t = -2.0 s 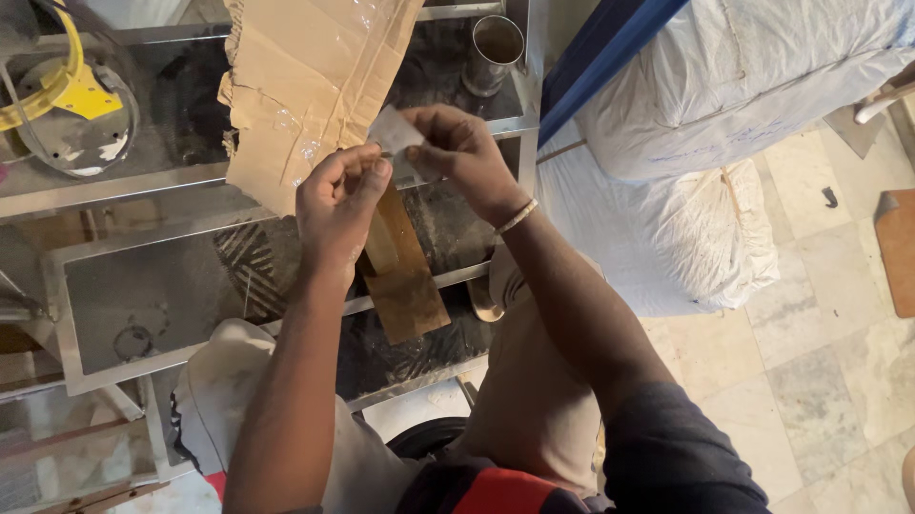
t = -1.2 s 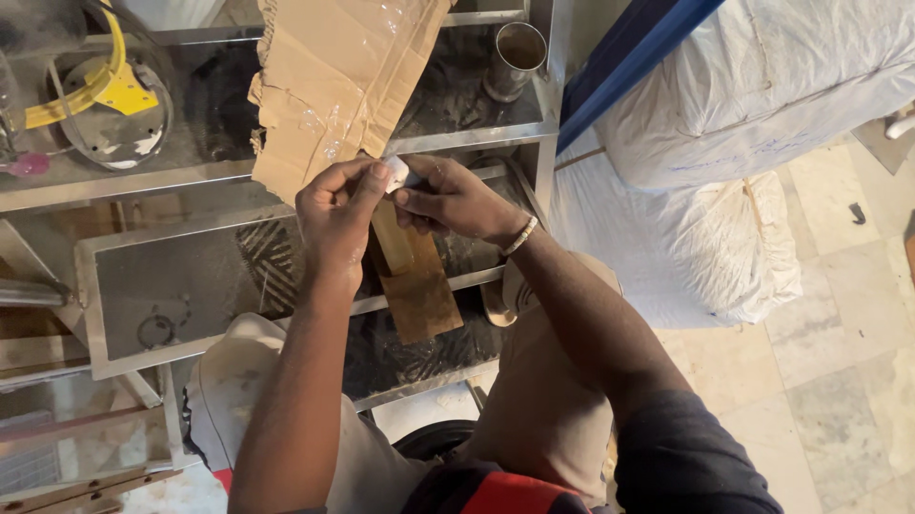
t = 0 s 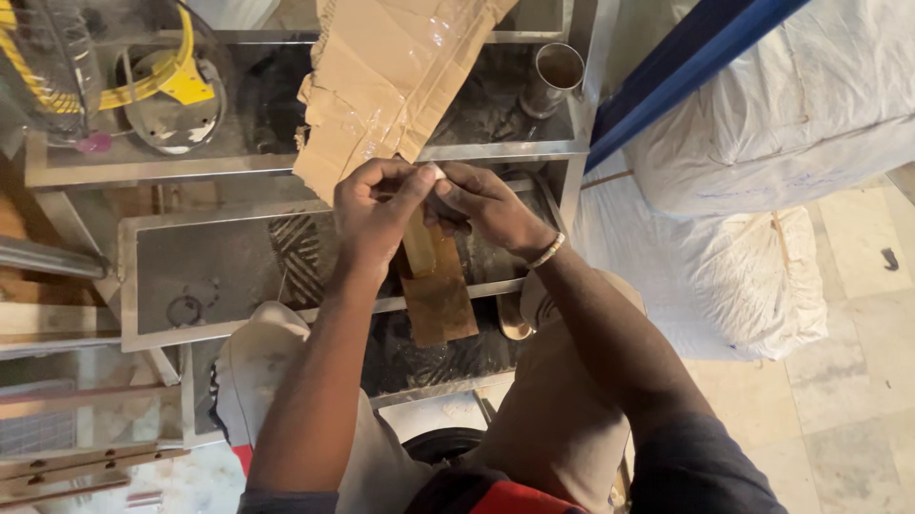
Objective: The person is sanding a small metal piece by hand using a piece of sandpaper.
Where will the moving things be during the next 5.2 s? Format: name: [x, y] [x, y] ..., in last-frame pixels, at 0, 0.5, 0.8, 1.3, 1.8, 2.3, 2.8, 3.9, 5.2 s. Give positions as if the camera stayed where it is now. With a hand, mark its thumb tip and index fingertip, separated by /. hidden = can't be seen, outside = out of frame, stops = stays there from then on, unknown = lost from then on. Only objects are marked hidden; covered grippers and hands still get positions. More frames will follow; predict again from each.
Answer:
small flat metal blade: [435, 177] [433, 177] [433, 180] [486, 108] hidden hidden hidden [421, 202] [417, 226]
left hand: [428, 174]/[424, 175] [435, 184]/[424, 168] [436, 185]/[430, 165] [429, 180]/[397, 140] [470, 202]/[461, 163] [463, 188]/[454, 160] [447, 189]/[437, 164] [387, 209]/[382, 191] [428, 274]/[414, 258]
right hand: [439, 181]/[421, 195] [437, 201]/[424, 188] [433, 198]/[414, 191] [512, 133]/[504, 99] [566, 55]/[568, 40] [554, 49]/[549, 42] [556, 56]/[561, 44] [437, 190]/[435, 187] [429, 227]/[413, 216]

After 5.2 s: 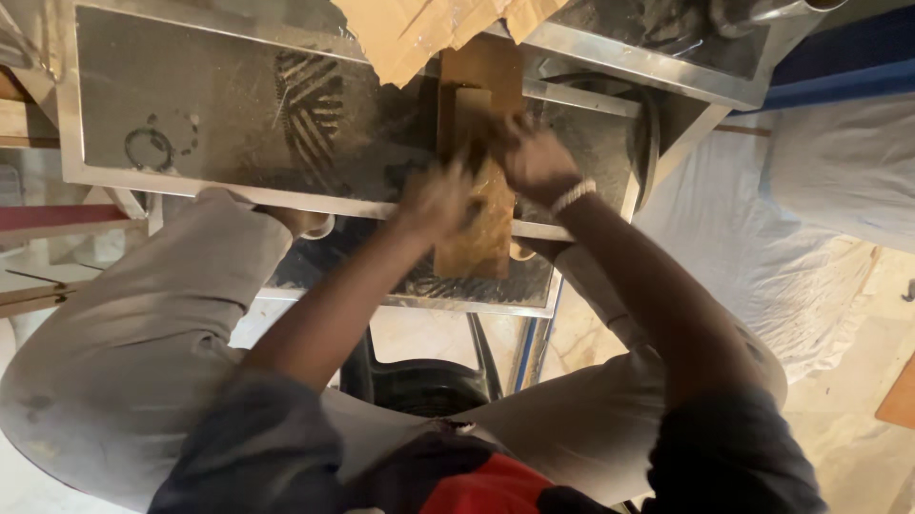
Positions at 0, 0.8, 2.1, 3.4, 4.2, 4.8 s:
small flat metal blade: [483, 143] [474, 142] hidden [593, 309] [595, 246] [593, 238]
left hand: [476, 207]/[464, 177] [491, 223]/[471, 158] [510, 160]/[480, 134] [564, 307]/[560, 246] [567, 214]/[573, 208] [580, 261]/[602, 199]
right hand: [501, 155]/[484, 130] [493, 161]/[471, 143] [516, 106]/[501, 85] [609, 329]/[595, 307] [595, 275]/[578, 252] [591, 267]/[574, 252]

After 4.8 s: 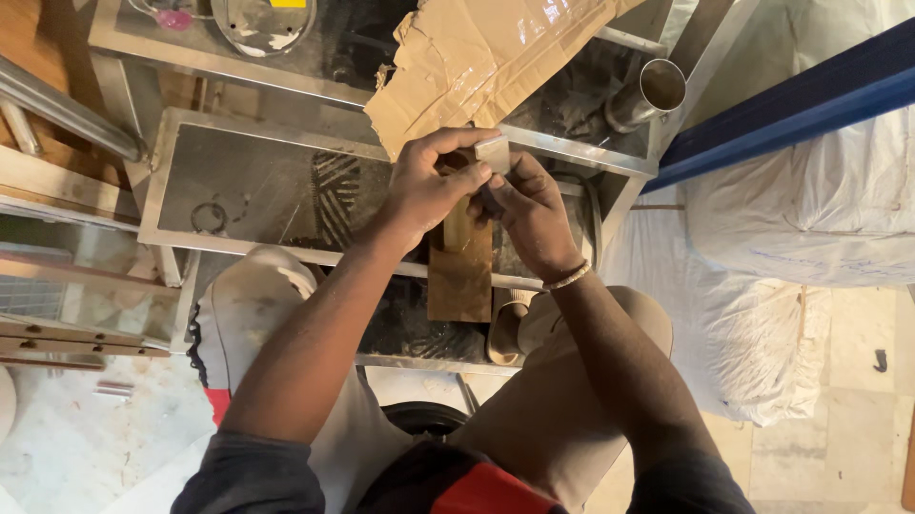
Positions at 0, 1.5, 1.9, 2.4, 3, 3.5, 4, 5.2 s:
small flat metal blade: [493, 157] [496, 164] [495, 164] [489, 166] [507, 154] [539, 150] [503, 172] [497, 170]
left hand: [487, 170]/[495, 135] [438, 156]/[425, 162] [438, 182]/[426, 170] [419, 152]/[429, 155] [438, 139]/[482, 113] [463, 150]/[508, 130] [495, 159]/[491, 145] [477, 148]/[474, 146]
right hand: [496, 177]/[484, 169] [495, 179]/[489, 169] [489, 184]/[483, 168] [484, 186]/[478, 171] [500, 174]/[501, 157] [529, 167]/[533, 157] [497, 197]/[498, 170] [494, 195]/[491, 168]

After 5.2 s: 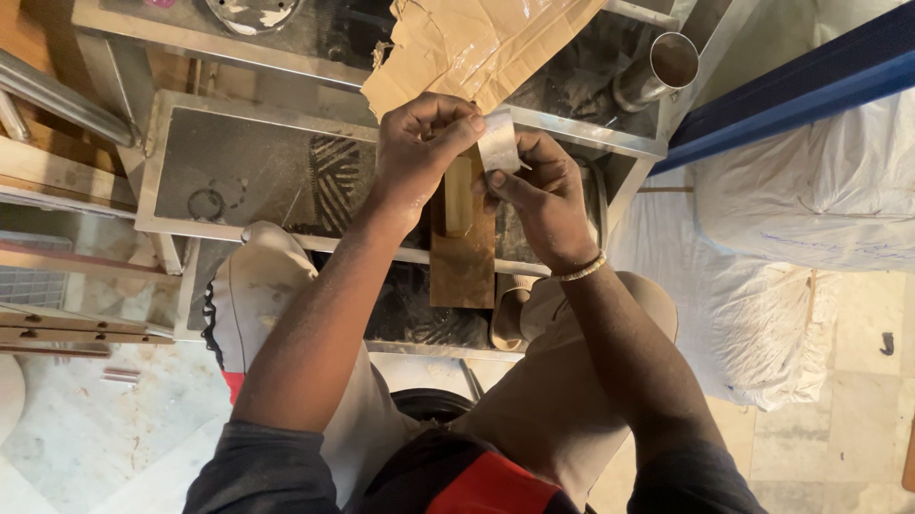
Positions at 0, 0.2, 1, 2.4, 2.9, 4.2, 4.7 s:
left hand: [477, 124]/[475, 122] [483, 131]/[479, 125] [500, 150]/[504, 115] [496, 137]/[495, 134] [488, 134]/[490, 128] [508, 174]/[491, 120] [476, 113]/[465, 110]
right hand: [496, 173]/[492, 144] [498, 173]/[494, 143] [495, 172]/[494, 146] [488, 181]/[491, 157] [503, 167]/[504, 144] [579, 137]/[496, 129] [540, 154]/[486, 142]

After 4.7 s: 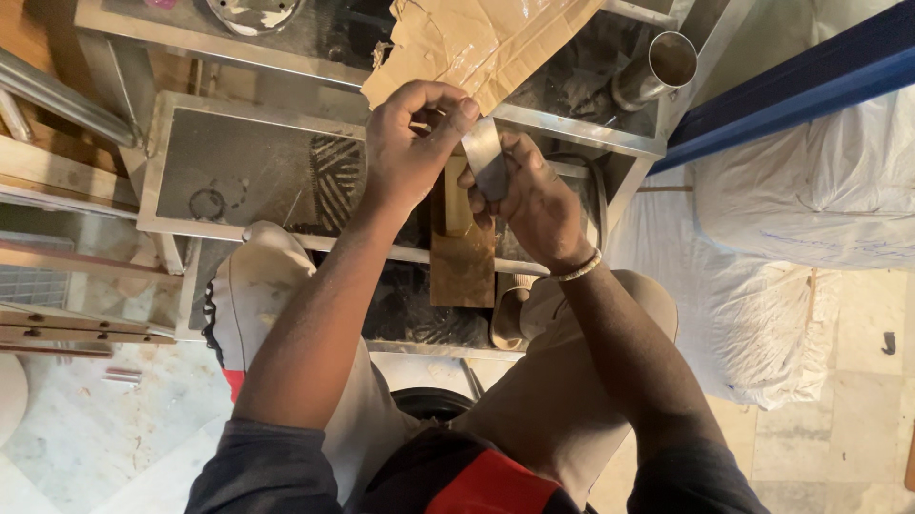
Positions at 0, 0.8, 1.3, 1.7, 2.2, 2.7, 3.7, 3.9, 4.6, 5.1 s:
small flat metal blade: [486, 157] [503, 149] [493, 140] [492, 151] [496, 146] [494, 149] [502, 130] [539, 103] hidden hidden
left hand: [475, 112]/[464, 109] [486, 130]/[485, 127] [506, 172]/[485, 120] [478, 121]/[456, 103] [490, 142]/[467, 102] [484, 122]/[483, 122] [502, 129]/[494, 112] [527, 107]/[529, 97] [572, 142]/[569, 126] [562, 132]/[561, 116]
right hand: [539, 152]/[485, 141] [546, 149]/[506, 133] [570, 138]/[494, 124] [564, 139]/[485, 131] [563, 138]/[493, 129] [555, 141]/[492, 132] [549, 133]/[502, 118] [559, 122]/[545, 101] [678, 44]/[683, 40] [684, 45]/[681, 39]

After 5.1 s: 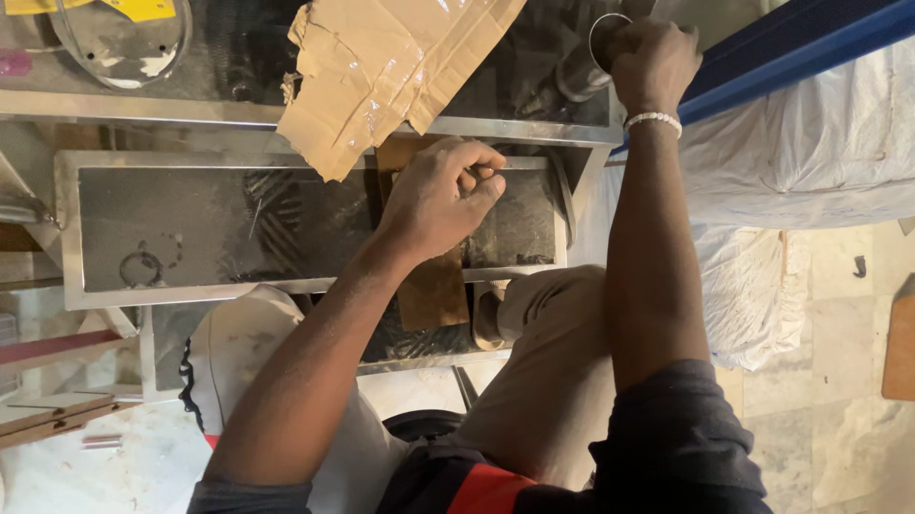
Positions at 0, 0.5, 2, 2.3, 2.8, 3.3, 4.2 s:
small flat metal blade: hidden [639, 38] [423, 207] [415, 211] [414, 211] [412, 218] [406, 198]
left hand: [502, 185]/[498, 164] [464, 191]/[459, 171] [388, 252]/[379, 218] [431, 256]/[419, 222] [434, 259]/[417, 225] [423, 269]/[408, 229] [418, 245]/[404, 221]
right hand: [624, 45]/[619, 38] [679, 32]/[679, 35] [433, 206]/[422, 196] [424, 219]/[410, 209] [434, 216]/[425, 201] [429, 228]/[412, 218] [428, 209]/[423, 202]

